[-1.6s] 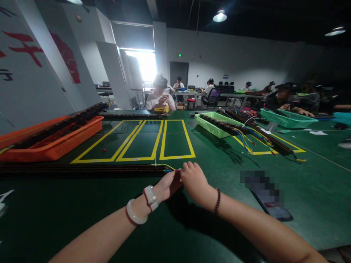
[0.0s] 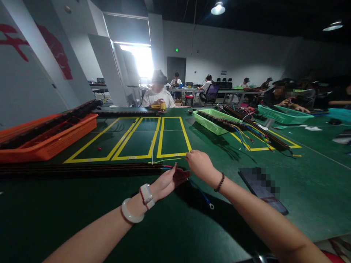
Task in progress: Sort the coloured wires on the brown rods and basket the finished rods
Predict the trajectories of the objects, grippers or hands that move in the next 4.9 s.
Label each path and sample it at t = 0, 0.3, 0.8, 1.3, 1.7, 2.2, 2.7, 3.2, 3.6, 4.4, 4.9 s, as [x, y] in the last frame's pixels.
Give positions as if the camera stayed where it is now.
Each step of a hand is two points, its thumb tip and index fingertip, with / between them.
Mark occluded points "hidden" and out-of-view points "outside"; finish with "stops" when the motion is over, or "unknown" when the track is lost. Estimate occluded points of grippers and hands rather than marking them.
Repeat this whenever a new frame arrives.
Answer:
left hand: [179, 165]/[183, 171] [180, 168]/[181, 172] [180, 168]/[183, 171] [178, 166]/[181, 171] [178, 166]/[182, 171] [177, 166]/[178, 172] [177, 167]/[180, 169] [177, 165]/[182, 172] [182, 169]/[188, 178] [182, 171]/[183, 186] [184, 172]/[183, 185]
right hand: [188, 159]/[188, 161] [186, 158]/[185, 158] [188, 161]/[185, 162] [182, 186]/[181, 180] [184, 164]/[183, 162] [183, 166]/[186, 168] [174, 175]/[178, 171] [184, 174]/[183, 174] [188, 172]/[189, 175] [190, 172]/[191, 176] [192, 152]/[190, 152]

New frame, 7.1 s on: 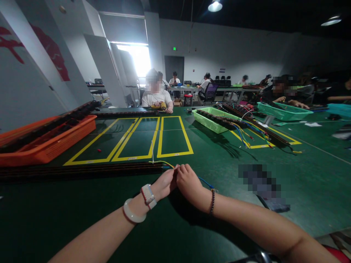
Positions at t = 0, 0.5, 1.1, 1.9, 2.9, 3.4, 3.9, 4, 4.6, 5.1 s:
right hand: [179, 178]/[177, 172] [182, 168]/[189, 176] [181, 170]/[186, 175] [182, 178]/[181, 176] [190, 158]/[191, 159] [186, 163]/[189, 163] [183, 177]/[187, 178] [184, 174]/[187, 176] [186, 165]/[191, 167] [172, 188]/[180, 172]

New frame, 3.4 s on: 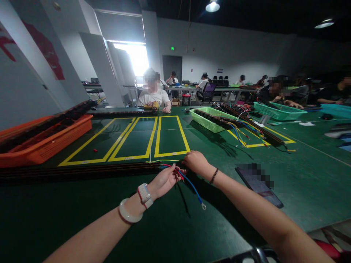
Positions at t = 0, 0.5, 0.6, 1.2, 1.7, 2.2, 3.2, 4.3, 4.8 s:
left hand: [177, 165]/[179, 168] [177, 166]/[180, 169] [178, 166]/[180, 169] [176, 165]/[175, 171] [177, 165]/[178, 171] [177, 164]/[181, 171] [181, 167]/[179, 182] stops
right hand: [183, 162]/[186, 162] [180, 176]/[184, 177] [181, 173]/[184, 175] [183, 165]/[188, 166] [169, 187]/[176, 171] [187, 181]/[182, 176] [193, 172]/[186, 172] [186, 154]/[187, 156] [182, 155]/[185, 159]

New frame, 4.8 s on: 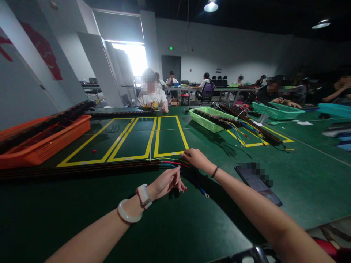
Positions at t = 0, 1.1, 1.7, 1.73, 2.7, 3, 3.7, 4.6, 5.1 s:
left hand: [180, 167]/[178, 181] [178, 166]/[185, 170] [178, 166]/[176, 168] [178, 167]/[176, 169] [178, 167]/[179, 169] [176, 163]/[181, 169] [177, 165]/[180, 169] [178, 165]/[181, 170] [176, 165]/[177, 171]
right hand: [181, 155]/[184, 159] [178, 165]/[181, 167] [176, 175]/[175, 173] [176, 175]/[176, 173] [179, 179]/[179, 176] [182, 173]/[184, 173] [184, 158]/[187, 158] [182, 173]/[181, 173] [184, 165]/[189, 169]

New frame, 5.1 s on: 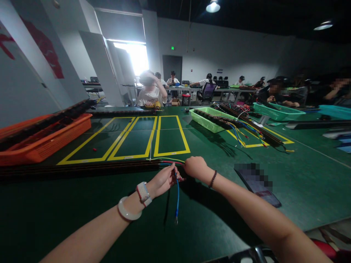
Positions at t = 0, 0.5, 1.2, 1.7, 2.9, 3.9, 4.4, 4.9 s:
long brown rod with coloured wires: [78, 169] [78, 169] [79, 169] [78, 169] [53, 174] [68, 168] [89, 169] [150, 158]
left hand: [176, 164]/[177, 170] [178, 165]/[181, 170] [181, 167]/[183, 175] [181, 167]/[180, 178] [183, 180]/[182, 190] [137, 167]/[145, 164] [42, 173]/[66, 167] [123, 158]/[128, 161]
right hand: [183, 165]/[188, 168] [172, 184]/[179, 171] [192, 172]/[188, 173] [190, 174]/[188, 176] [154, 172]/[158, 159] [155, 159]/[164, 151] [179, 158]/[185, 150] [249, 152]/[243, 127]

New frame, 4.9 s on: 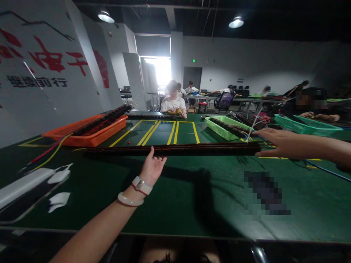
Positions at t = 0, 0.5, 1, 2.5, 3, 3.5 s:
long brown rod with coloured wires: [173, 150] [208, 161] [253, 157] [261, 126] [252, 128] [237, 122]
left hand: [154, 148]/[157, 150] [186, 153]/[188, 153] [220, 156]/[222, 151] unknown
right hand: [253, 155]/[250, 135] [212, 174]/[209, 151] [262, 165]/[263, 159] [255, 129]/[262, 129] [252, 132]/[252, 133] [242, 122]/[238, 115]

